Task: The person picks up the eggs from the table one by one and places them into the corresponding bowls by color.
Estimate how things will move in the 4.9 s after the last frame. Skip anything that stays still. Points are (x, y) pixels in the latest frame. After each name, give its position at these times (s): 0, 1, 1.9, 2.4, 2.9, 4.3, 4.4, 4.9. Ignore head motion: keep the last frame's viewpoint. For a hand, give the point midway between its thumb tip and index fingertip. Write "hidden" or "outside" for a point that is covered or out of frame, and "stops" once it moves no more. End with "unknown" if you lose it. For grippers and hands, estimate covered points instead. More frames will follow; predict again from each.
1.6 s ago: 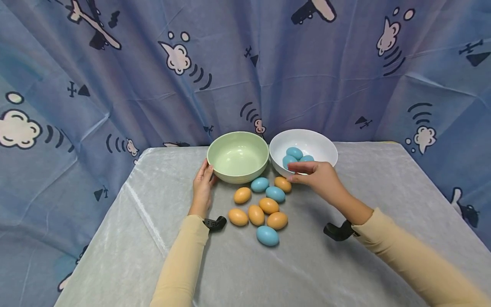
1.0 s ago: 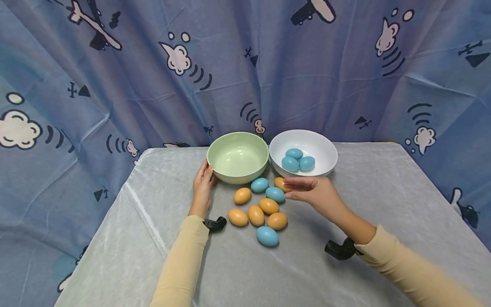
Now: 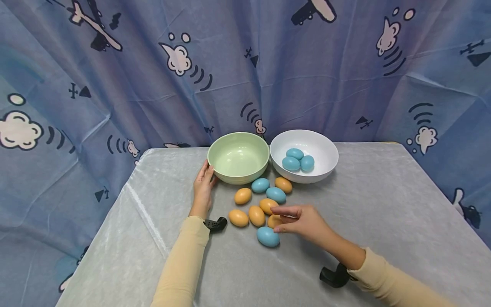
blue egg: (268, 237) (268, 237) (267, 236) (266, 235) (266, 236) (289, 186) (290, 184) (298, 174)
right hand: (280, 219) (278, 231) (274, 236) (273, 236) (271, 235) (296, 185) (298, 182) (306, 172)

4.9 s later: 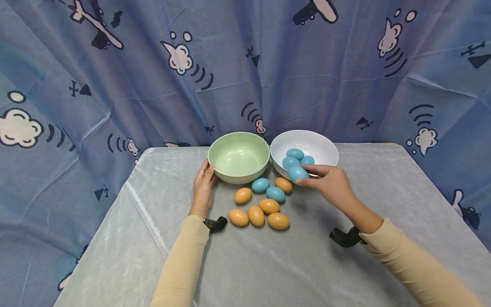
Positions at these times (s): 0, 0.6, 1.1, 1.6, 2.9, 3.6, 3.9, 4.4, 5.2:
blue egg: (298, 174) (304, 166) (305, 164) (305, 165) (302, 171) stops
right hand: (306, 172) (311, 164) (313, 161) (312, 163) (310, 168) (309, 174) (303, 185) (297, 198) (290, 217)

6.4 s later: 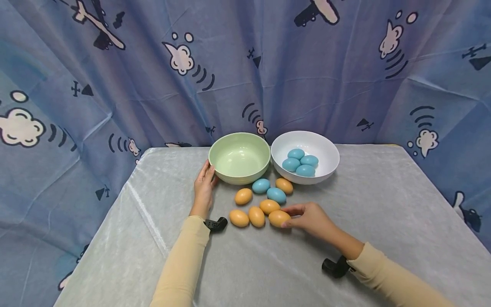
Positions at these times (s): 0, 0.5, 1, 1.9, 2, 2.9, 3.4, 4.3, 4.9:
orange egg: (280, 219) (276, 202) (265, 177) (248, 163) (244, 163) (240, 167) (242, 170) (239, 170) (247, 161)
right hand: (288, 217) (285, 199) (274, 176) (257, 162) (254, 162) (248, 167) (249, 169) (249, 166) (260, 166)

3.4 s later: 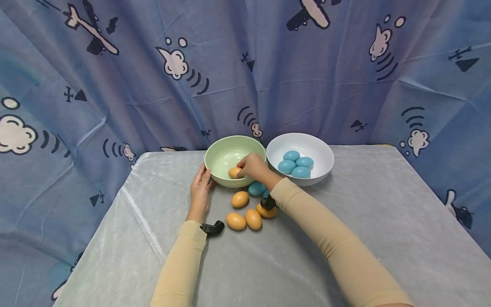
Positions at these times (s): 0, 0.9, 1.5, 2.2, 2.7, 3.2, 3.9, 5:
right hand: (245, 172) (244, 169) (255, 168) (273, 183) (275, 188) (276, 192) (276, 199) (271, 207)

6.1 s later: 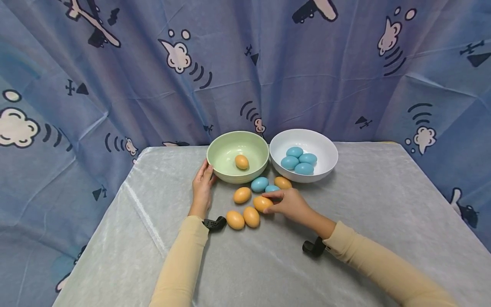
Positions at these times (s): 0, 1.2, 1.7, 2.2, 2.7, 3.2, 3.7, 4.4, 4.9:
orange egg: (263, 205) (254, 178) (250, 168) (245, 165) (242, 166) (242, 165) (241, 167) stops
right hand: (271, 203) (262, 176) (257, 167) (253, 163) (248, 164) (248, 163) (247, 165) stops

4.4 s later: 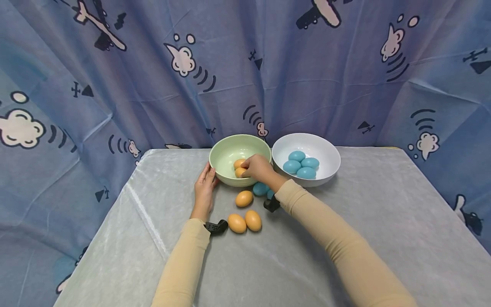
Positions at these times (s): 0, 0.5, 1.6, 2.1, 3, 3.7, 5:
right hand: (249, 171) (249, 171) (265, 183) (267, 192) (267, 206) (265, 213) (260, 218)

